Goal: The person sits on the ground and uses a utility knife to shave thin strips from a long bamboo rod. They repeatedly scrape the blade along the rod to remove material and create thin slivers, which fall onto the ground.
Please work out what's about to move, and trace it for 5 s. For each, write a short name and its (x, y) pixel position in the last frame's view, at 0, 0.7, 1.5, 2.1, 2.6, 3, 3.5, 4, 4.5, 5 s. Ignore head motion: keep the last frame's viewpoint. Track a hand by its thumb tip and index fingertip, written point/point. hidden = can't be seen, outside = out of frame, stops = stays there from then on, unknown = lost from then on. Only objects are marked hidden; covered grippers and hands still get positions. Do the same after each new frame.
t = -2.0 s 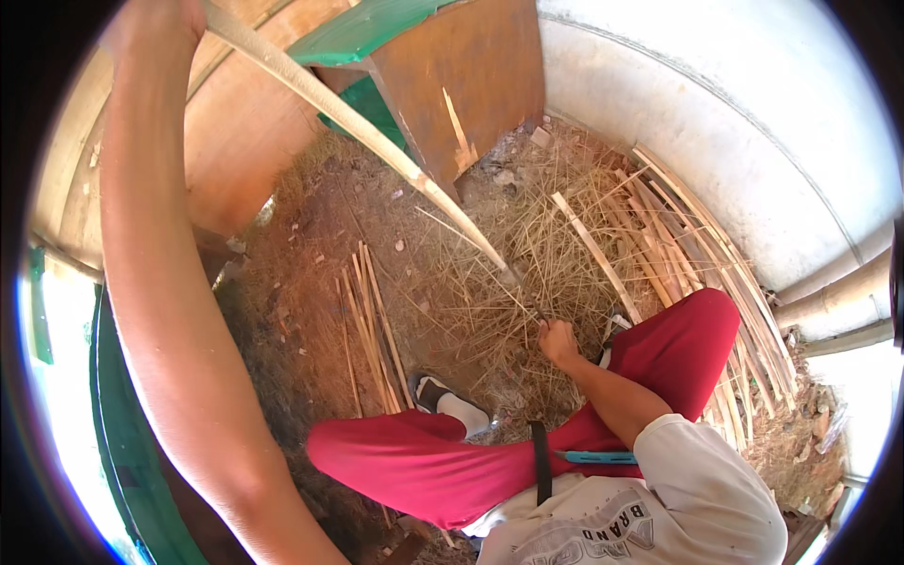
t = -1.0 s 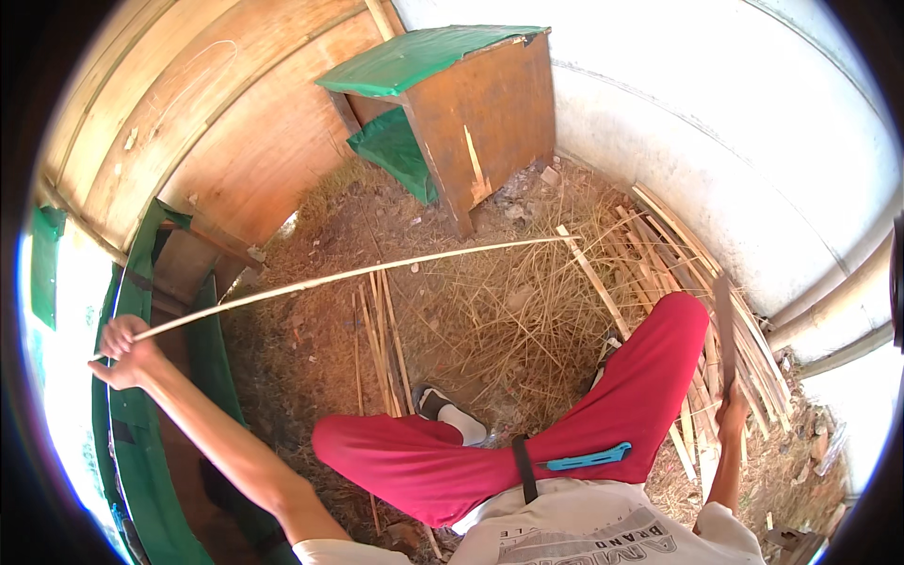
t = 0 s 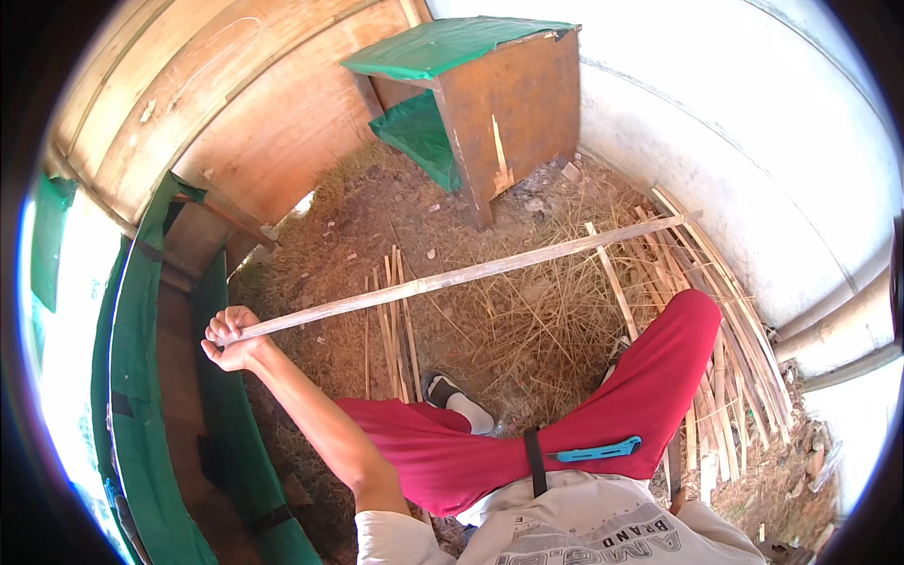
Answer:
long pale bamboo strip: (438, 281) (475, 283) (456, 300) (510, 204) (533, 221) (517, 229) (509, 243) (507, 246) (526, 244) (520, 241)
blue utility knife: (597, 452) (597, 452) (605, 422) (640, 188) (675, 205) (658, 212) (627, 209) (627, 199) stops
left hand: (200, 341)/(214, 341) (219, 326)/(236, 328) (228, 363)/(239, 359) (300, 270)/(316, 261) (378, 271)/(383, 280) (402, 272)/(379, 275) (430, 286)/(432, 272) (436, 290)/(435, 285) (448, 294)/(449, 301) (444, 290)/(443, 281)
right hand: (658, 478)/(652, 495) (664, 487)/(661, 499) (620, 425)/(624, 420) (626, 162)/(615, 172) (674, 180)/(661, 182) (656, 188)/(643, 192) (611, 187)/(602, 190) (594, 189)/(599, 191) (600, 185)/(605, 191) (603, 186)/(602, 186)

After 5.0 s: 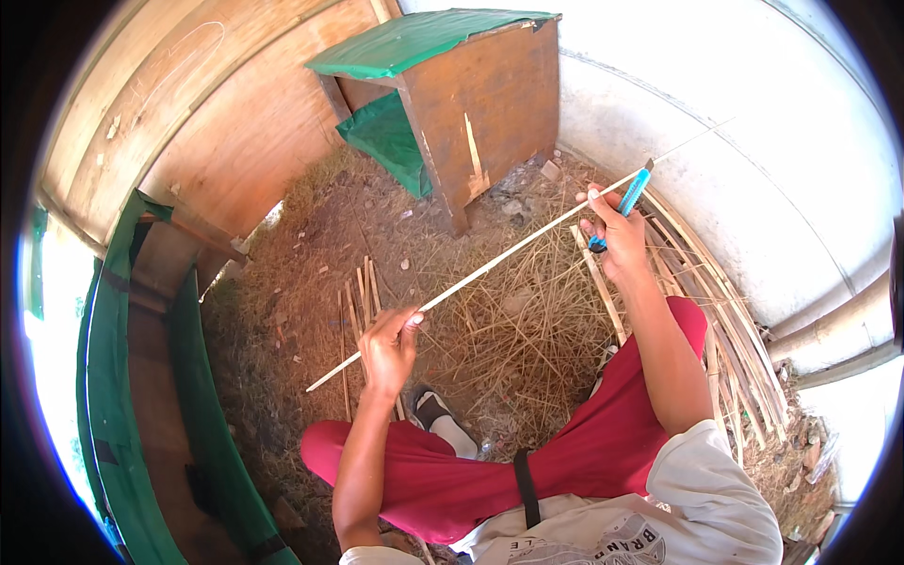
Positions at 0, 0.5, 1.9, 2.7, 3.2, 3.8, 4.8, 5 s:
long pale bamboo strip: (499, 258) (492, 262) (473, 252) (341, 199) (359, 192) (449, 304) (453, 332) (454, 327)
blue utility knife: (626, 206) (617, 207) (587, 228) (557, 248) (558, 214) (501, 278) (486, 314) (486, 316)
left hand: (416, 317)/(414, 307) (412, 319)/(411, 307) (499, 295)/(486, 268) (331, 190)/(340, 192) (332, 223)/(334, 216) (427, 342)/(440, 346) (443, 374)/(453, 377) (444, 375)/(453, 378)
right hand: (592, 193)/(590, 191) (588, 195)/(582, 186) (560, 208)/(555, 205) (559, 214)/(522, 239) (559, 208)/(538, 211) (503, 281)/(502, 278) (482, 323)/(487, 308) (481, 322)/(485, 306)

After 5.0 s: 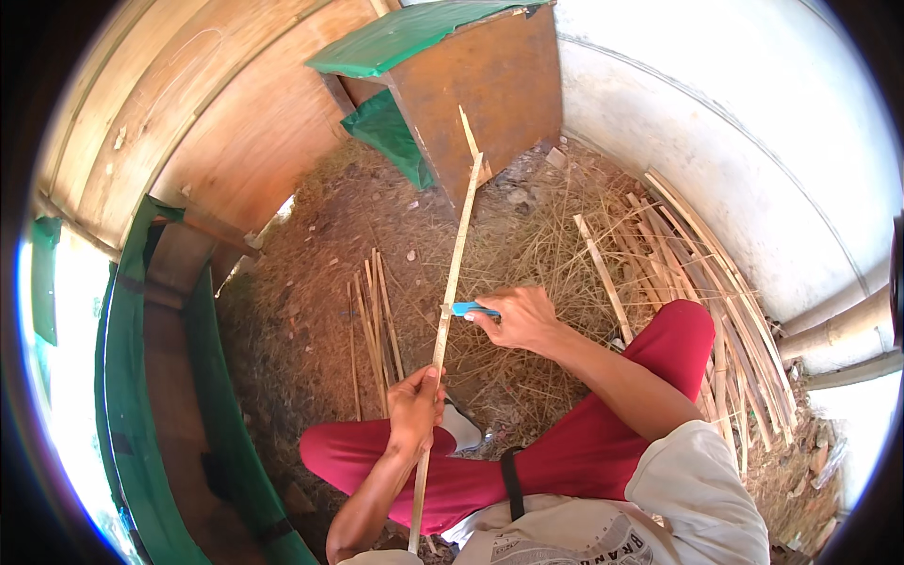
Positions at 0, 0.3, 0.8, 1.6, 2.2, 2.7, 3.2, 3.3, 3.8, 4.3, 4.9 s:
long pale bamboo strip: (445, 322) (443, 324) (449, 341) (443, 383) (399, 396) (412, 349) (436, 296) (434, 289) (442, 264) (448, 288) (455, 204)
blue utility knife: (477, 311) (477, 306) (505, 258) (536, 237) (573, 259) (547, 226) (535, 214) (541, 211) (551, 201) (513, 254) (518, 223)
left hand: (434, 369)/(444, 372) (431, 369)/(442, 371) (430, 392)/(442, 395) (411, 440)/(422, 445) (376, 448)/(387, 450) (384, 396)/(391, 394) (396, 352)/(413, 359) (391, 339)/(411, 351) (393, 299)/(410, 326) (400, 302)/(398, 320) (342, 287)/(324, 284)
right hand: (472, 317)/(478, 301) (473, 315)/(479, 299) (501, 265)/(508, 256) (527, 245)/(537, 240) (565, 260)/(585, 262) (541, 238)/(554, 238) (523, 233)/(539, 235) (529, 226)/(542, 232) (536, 217)/(542, 223) (513, 266)/(516, 250) (499, 248)/(508, 241)

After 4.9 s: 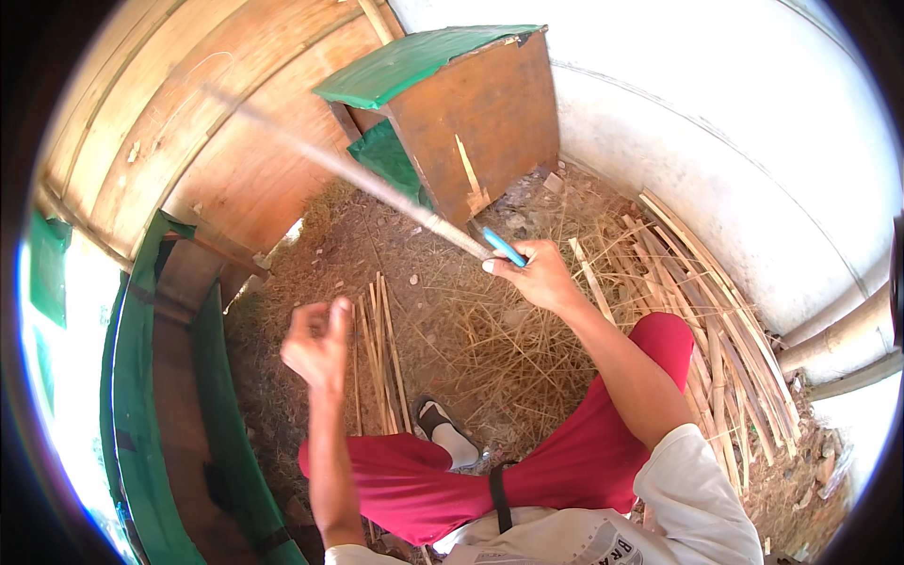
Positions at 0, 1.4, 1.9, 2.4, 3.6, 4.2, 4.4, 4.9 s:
long pale bamboo strip: (445, 230) (464, 329) (479, 365) (470, 398) (437, 416) (404, 380) (412, 373) (468, 353)
blue utility knife: (504, 247) (487, 340) (529, 273) (545, 251) (580, 212) (575, 334) (519, 349) (526, 276)
left hand: (339, 306)/(324, 302) (441, 416)/(457, 444) (430, 481)/(437, 507) (398, 517)/(410, 535) (365, 538)/(378, 547) (377, 532)/(389, 537) (375, 536)/(388, 541) (399, 484)/(434, 502)
right hand: (485, 271)/(495, 264) (485, 345)/(499, 334) (523, 276)/(544, 289) (543, 251)/(563, 265) (574, 213)/(596, 219) (573, 350)/(596, 348) (523, 362)/(540, 360) (504, 267)/(502, 280)

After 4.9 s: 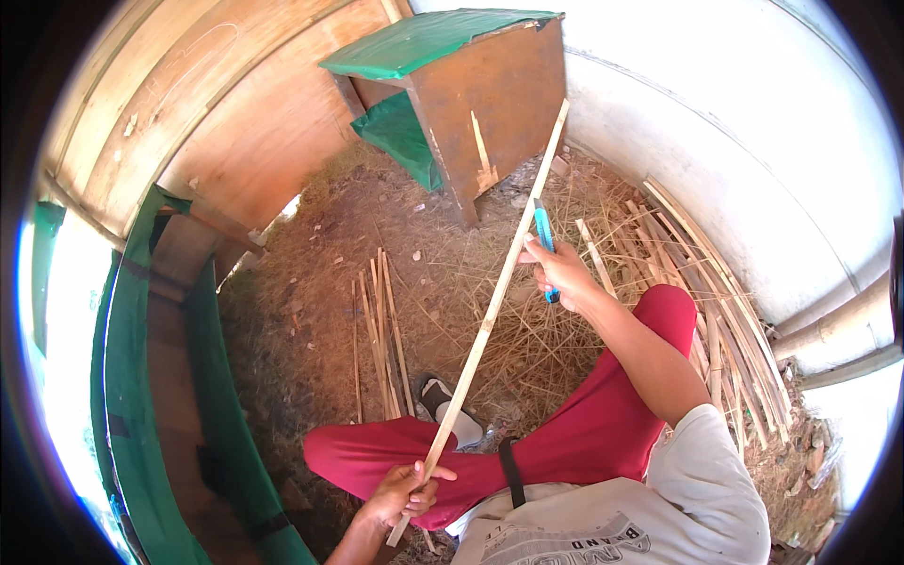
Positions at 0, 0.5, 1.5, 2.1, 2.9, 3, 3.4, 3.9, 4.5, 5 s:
long pale bamboo strip: (487, 323) (509, 306) (505, 286) (505, 282) (478, 290) (478, 289) (481, 282) (479, 300) (476, 349) (475, 394)
blue utility knife: (547, 249) (565, 232) (563, 228) (567, 227) (529, 255) (525, 266) (514, 294) (511, 296) (526, 260) (561, 225)
left hand: (417, 459)/(450, 478) (454, 455)/(456, 440) (463, 417)/(450, 408) (457, 415)/(465, 409) (439, 404)/(466, 414) (439, 404)/(465, 414) (442, 398)/(453, 397) (447, 413)/(452, 419) (435, 472)/(438, 477) (399, 536)/(406, 526)
right hand: (527, 238)/(522, 252) (537, 231)/(540, 233) (533, 234)/(532, 226) (534, 232)/(533, 223) (524, 260)/(523, 263) (523, 268)/(523, 273) (510, 301)/(517, 290) (508, 303)/(515, 288) (526, 262)/(536, 255) (559, 229)/(567, 230)

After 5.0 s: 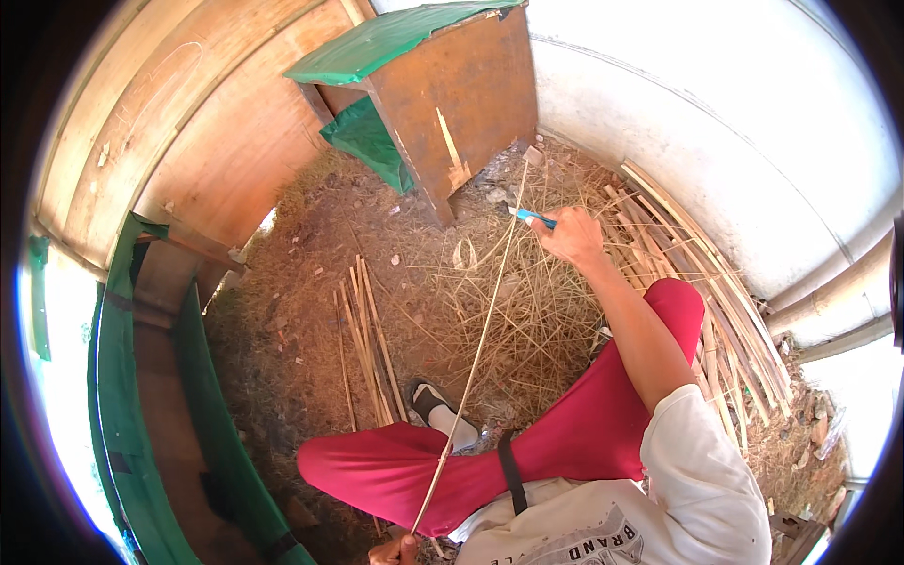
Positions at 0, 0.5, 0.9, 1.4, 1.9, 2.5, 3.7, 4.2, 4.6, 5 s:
long pale bamboo strip: (463, 398) (463, 426) (462, 421) (377, 369) (419, 319) (441, 293) (438, 302) (444, 310) (431, 290) (432, 309)
blue utility knife: (535, 218) (547, 217) (578, 204) (533, 230) (576, 196) (582, 200) (590, 202) (589, 200) (563, 183) (460, 326)
left hand: (403, 547)/(408, 537) outside/(390, 563) outside/(376, 563) (347, 506)/(362, 510) (340, 407)/(357, 433) (338, 404)/(329, 405) (366, 395)/(321, 358) (418, 361)/(399, 337) (401, 343)/(396, 339) (424, 354)/(433, 360)
right hand: (534, 222)/(543, 223) (552, 219)/(560, 219) (571, 208)/(589, 216) (532, 236)/(553, 248) (561, 169)/(549, 186) (559, 180)/(561, 190) (569, 176)/(569, 189) (571, 175)/(566, 186) (547, 195)/(547, 198) (460, 331)/(465, 313)

